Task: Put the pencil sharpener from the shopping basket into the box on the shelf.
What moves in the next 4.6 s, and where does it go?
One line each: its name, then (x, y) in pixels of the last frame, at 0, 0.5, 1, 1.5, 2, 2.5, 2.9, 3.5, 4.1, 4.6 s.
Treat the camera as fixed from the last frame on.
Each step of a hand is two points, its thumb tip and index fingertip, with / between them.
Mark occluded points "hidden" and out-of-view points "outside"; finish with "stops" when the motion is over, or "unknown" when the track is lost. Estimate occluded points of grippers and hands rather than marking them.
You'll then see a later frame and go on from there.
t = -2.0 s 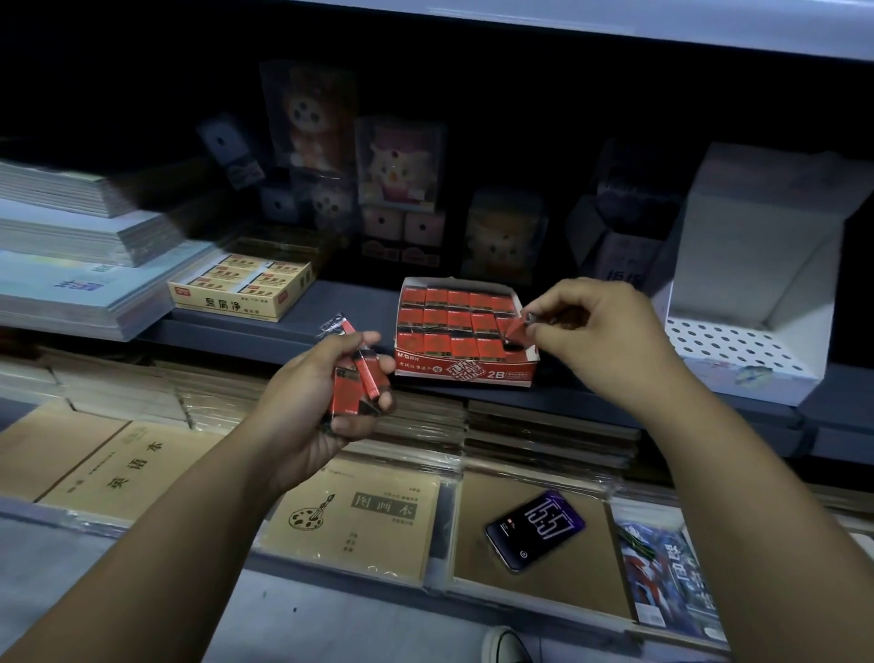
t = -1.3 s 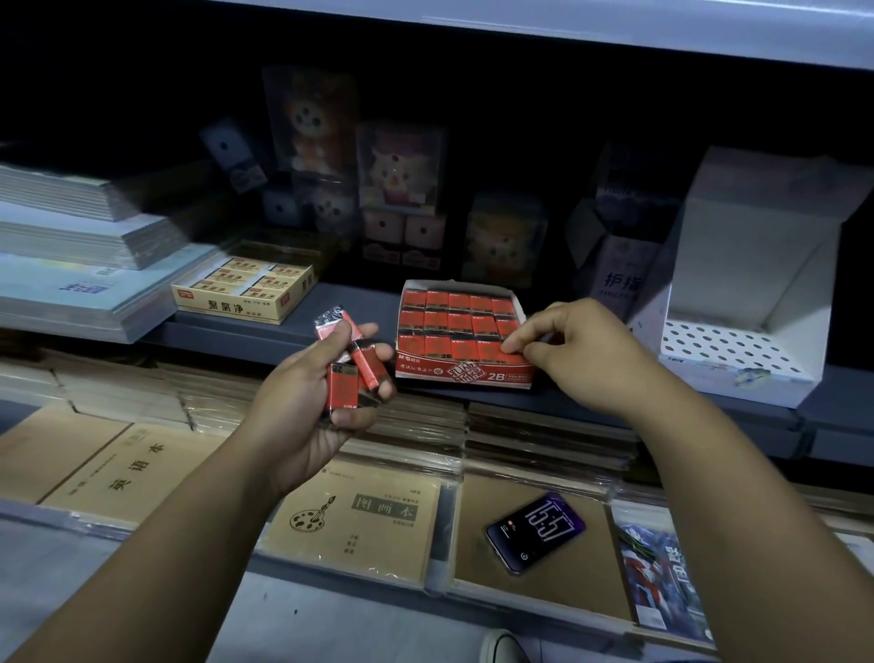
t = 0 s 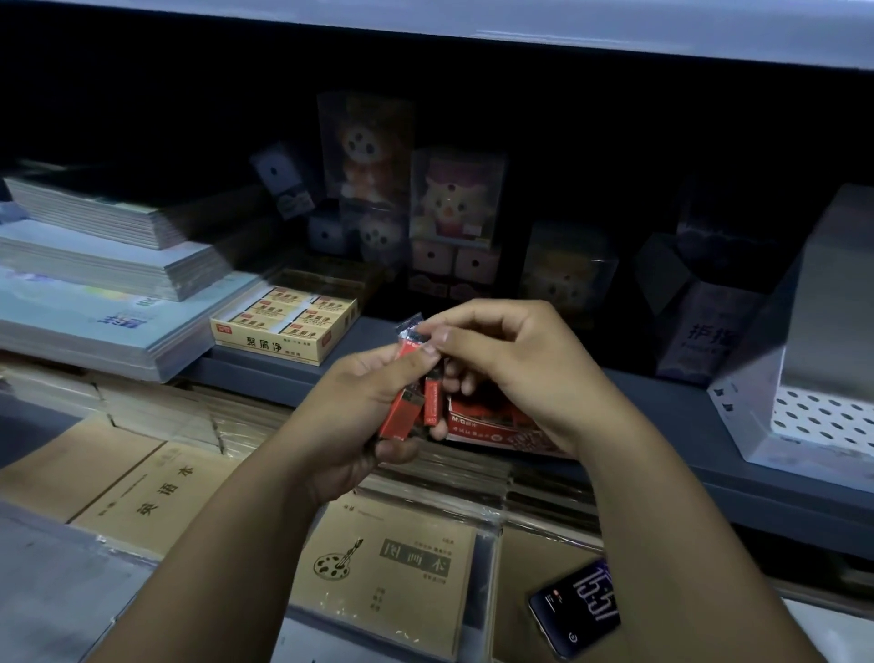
handful of small red erasers: (412, 384) (408, 406) (400, 390) (404, 380) (409, 401) (393, 389) (397, 381) (406, 379) (403, 393) (398, 392)
small red eraser: (411, 336) (418, 347) (490, 326) (465, 334) stops
small red eraser: hidden hidden hidden hidden (421, 362) (485, 313) (497, 332) (492, 339) hidden hidden
small red eraser: hidden hidden hidden hidden hidden hidden hidden (410, 353) (423, 357) (491, 314)
left hand: (438, 351)/(454, 378) (439, 360)/(456, 396) (410, 342)/(446, 346) (413, 328)/(441, 340) (423, 338)/(456, 368) (422, 378)/(450, 354) (418, 366)/(435, 334) (426, 359)/(438, 360) (424, 356)/(438, 353) (425, 357)/(431, 360)
right hand: (438, 334)/(423, 334) (434, 334)/(425, 338) (493, 320)/(504, 321) (469, 321)/(477, 341) (422, 330)/(412, 336) (500, 290)/(495, 298) (491, 322)/(492, 301) (489, 340)/(496, 325) (439, 326)/(432, 337) (504, 296)/(501, 308)

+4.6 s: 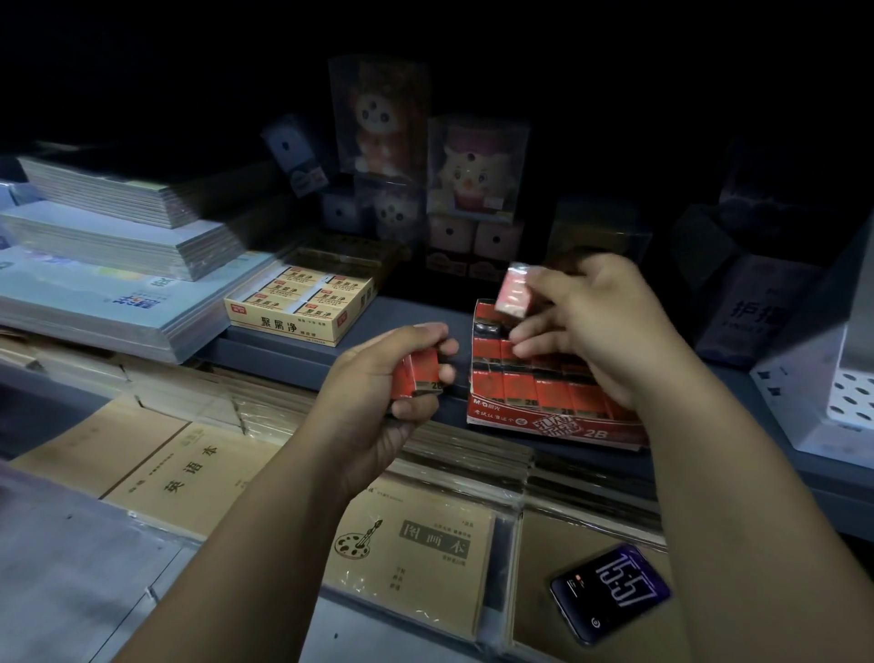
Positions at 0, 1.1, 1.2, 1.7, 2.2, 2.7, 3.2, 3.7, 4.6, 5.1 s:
handful of small red erasers: (417, 373) (426, 348) (430, 348) (415, 370) (420, 358) (420, 352) (433, 348) (407, 414) (381, 382) (401, 367)
small red eraser: (515, 291) (542, 321) stops
small red eraser: hidden (438, 329) (442, 328) (448, 325) (570, 299) (573, 325) stops
small red eraser: hidden hidden hidden hidden (426, 345) (427, 333) (444, 336) (460, 338) (594, 328) (605, 324)
left hand: (445, 336)/(451, 340) (427, 324)/(446, 330) (433, 322)/(447, 328) (432, 327)/(457, 330) (441, 343)/(450, 332) (443, 324)/(438, 335) (444, 328)/(448, 342) (454, 338)/(459, 326) (379, 358)/(410, 336) (398, 389)/(384, 342)
right hand: (530, 271)/(526, 284) (549, 309)/(541, 324) (515, 307)/(513, 304) (459, 318)/(465, 320) (585, 291)/(586, 303) (580, 307)/(579, 327) (563, 325)/(576, 329) (480, 306)/(480, 305) (623, 312)/(617, 330) (639, 308)/(634, 332)

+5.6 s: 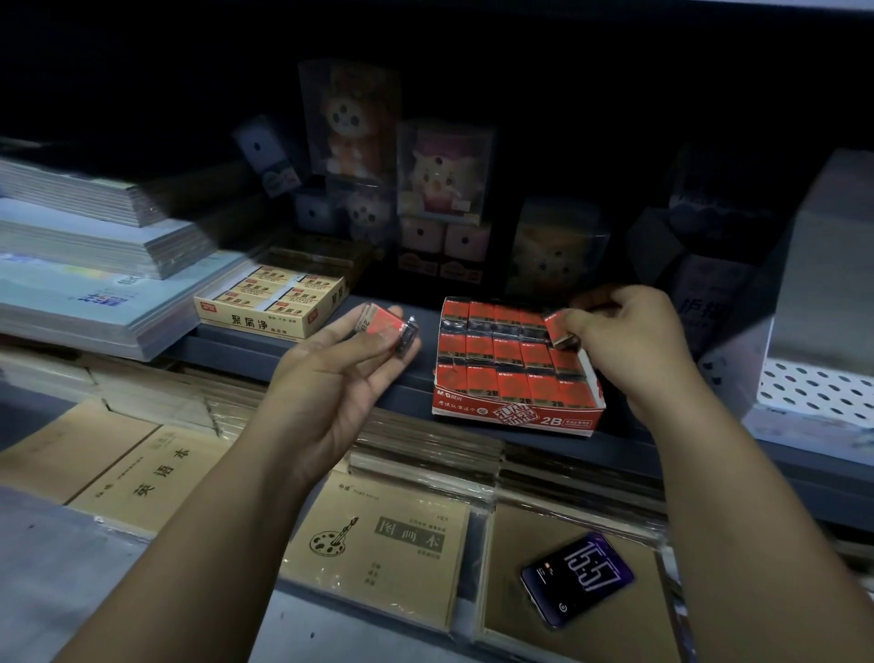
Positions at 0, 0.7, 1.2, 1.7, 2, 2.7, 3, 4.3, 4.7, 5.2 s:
red 2B display box: (516, 368) (516, 368) (516, 368) (516, 368) (516, 368) (516, 368) (516, 368) (510, 371) (493, 383) (484, 385)
handful of small red erasers: (386, 329) (415, 335) (417, 339) (407, 336) (401, 335) (402, 322) (434, 339) hidden hidden hidden
small red eraser: hidden hidden (427, 336) (437, 325) (458, 320) (452, 349) hidden hidden hidden hidden
left hand: (395, 335)/(390, 304) (420, 341)/(420, 320) (423, 345)/(420, 327) (420, 348)/(418, 326) (398, 335)/(415, 328) (398, 321)/(405, 314) (428, 342)/(434, 328) (469, 416)/(468, 367) (438, 434)/(440, 396) (436, 439)/(434, 384)
right hand: (561, 316)/(566, 312) (560, 330)/(566, 323) (526, 313)/(513, 315) (444, 307)/(440, 309) (469, 321)/(473, 315) (467, 333)/(451, 327) (440, 329)/(440, 317) (539, 347)/(547, 303) (541, 357)/(552, 302) (526, 364)/(518, 307)

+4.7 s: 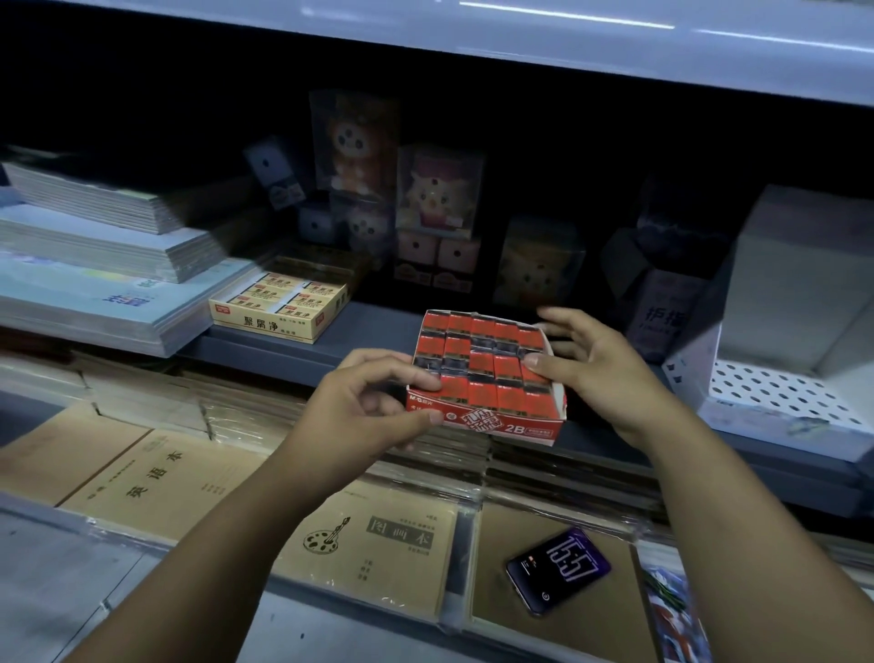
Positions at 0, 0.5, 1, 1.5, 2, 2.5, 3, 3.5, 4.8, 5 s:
left hand: (437, 421)/(439, 387) (436, 424)/(433, 377) (436, 422)/(436, 371) (434, 429)/(437, 373) (443, 419)/(402, 313) (442, 416)/(409, 319) (441, 415)/(412, 319) stops
right hand: (526, 357)/(536, 309) (513, 362)/(506, 313) (504, 360)/(496, 315) (501, 364)/(511, 310) (523, 358)/(523, 355) (497, 356)/(495, 317) (484, 352)/(477, 313) (478, 351)/(473, 311) (488, 351)/(483, 303) (511, 356)/(504, 311)

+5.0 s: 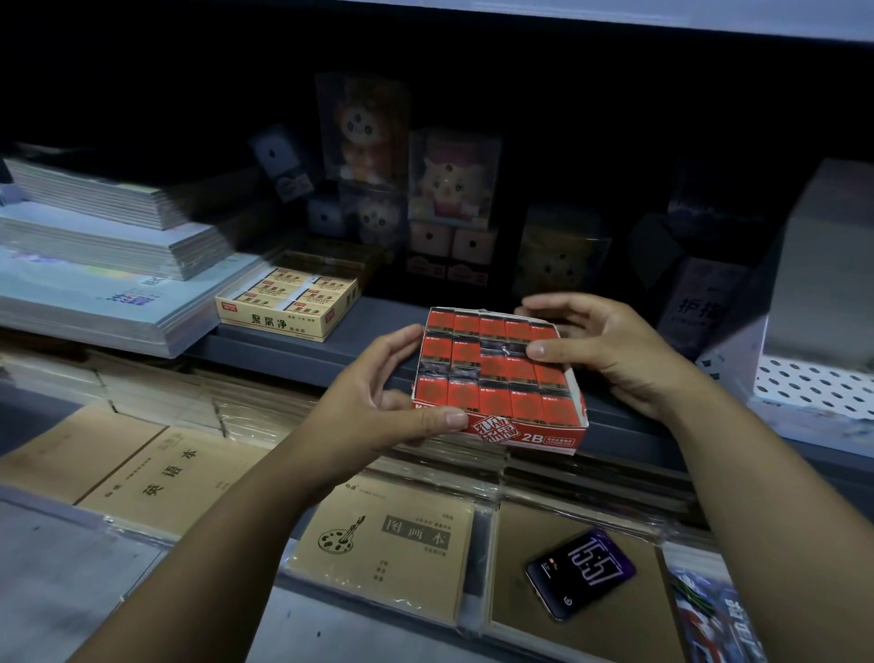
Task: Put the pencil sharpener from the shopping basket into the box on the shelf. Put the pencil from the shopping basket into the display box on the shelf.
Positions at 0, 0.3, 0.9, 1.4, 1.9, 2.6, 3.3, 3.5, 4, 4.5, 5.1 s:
red 2B display box: (498, 377) (499, 377) (496, 376) (487, 375) (486, 374) (490, 373) (451, 340) (424, 323) (408, 308) (396, 303) (396, 303)
left hand: (457, 425)/(429, 322) (460, 424)/(428, 323) (458, 424)/(427, 326) (445, 424)/(425, 345) (445, 428)/(426, 342) (437, 425)/(424, 362) (385, 375)/(372, 357) (373, 355)/(366, 328) (378, 336)/(378, 306) (335, 383)/(327, 323) outside
right hand: (534, 353)/(526, 305) (541, 355)/(540, 311) (537, 354)/(538, 309) (475, 371)/(486, 374) (474, 372)/(481, 371) (530, 388)/(541, 344) (480, 393)/(487, 337) (442, 354)/(463, 313) (422, 326)/(453, 299) (405, 373)/(434, 331) outside

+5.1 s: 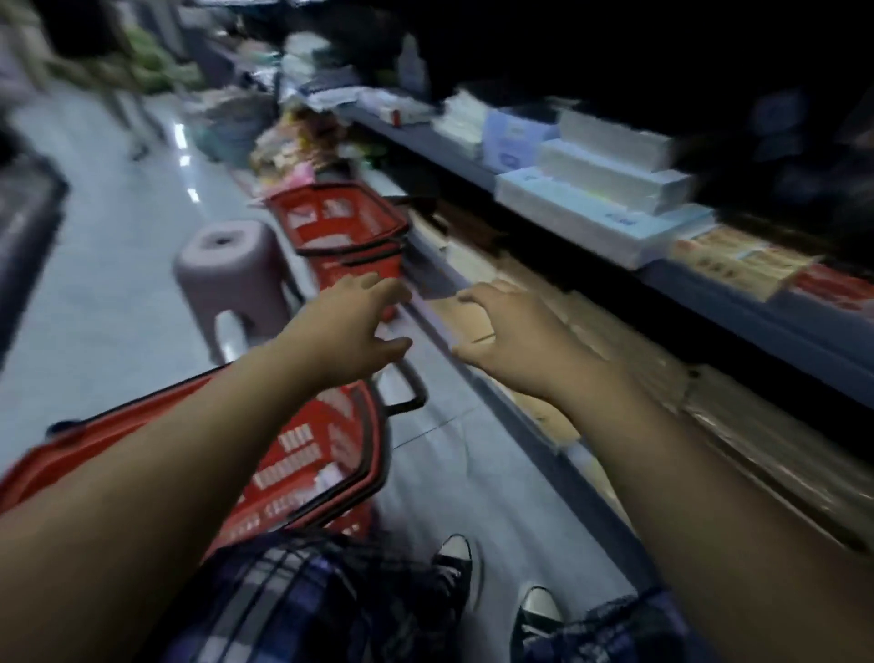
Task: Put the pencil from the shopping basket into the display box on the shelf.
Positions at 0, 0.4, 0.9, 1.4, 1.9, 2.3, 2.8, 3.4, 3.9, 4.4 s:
bundle of pastel pencils: (325, 481) (325, 481) (325, 481) (314, 493) (304, 503) (289, 505) (270, 483) (312, 394) (470, 430) (442, 455)
left hand: (410, 342)/(404, 296) (263, 428)/(259, 389) unknown
right hand: (448, 351)/(459, 301) (280, 426)/(289, 385) unknown

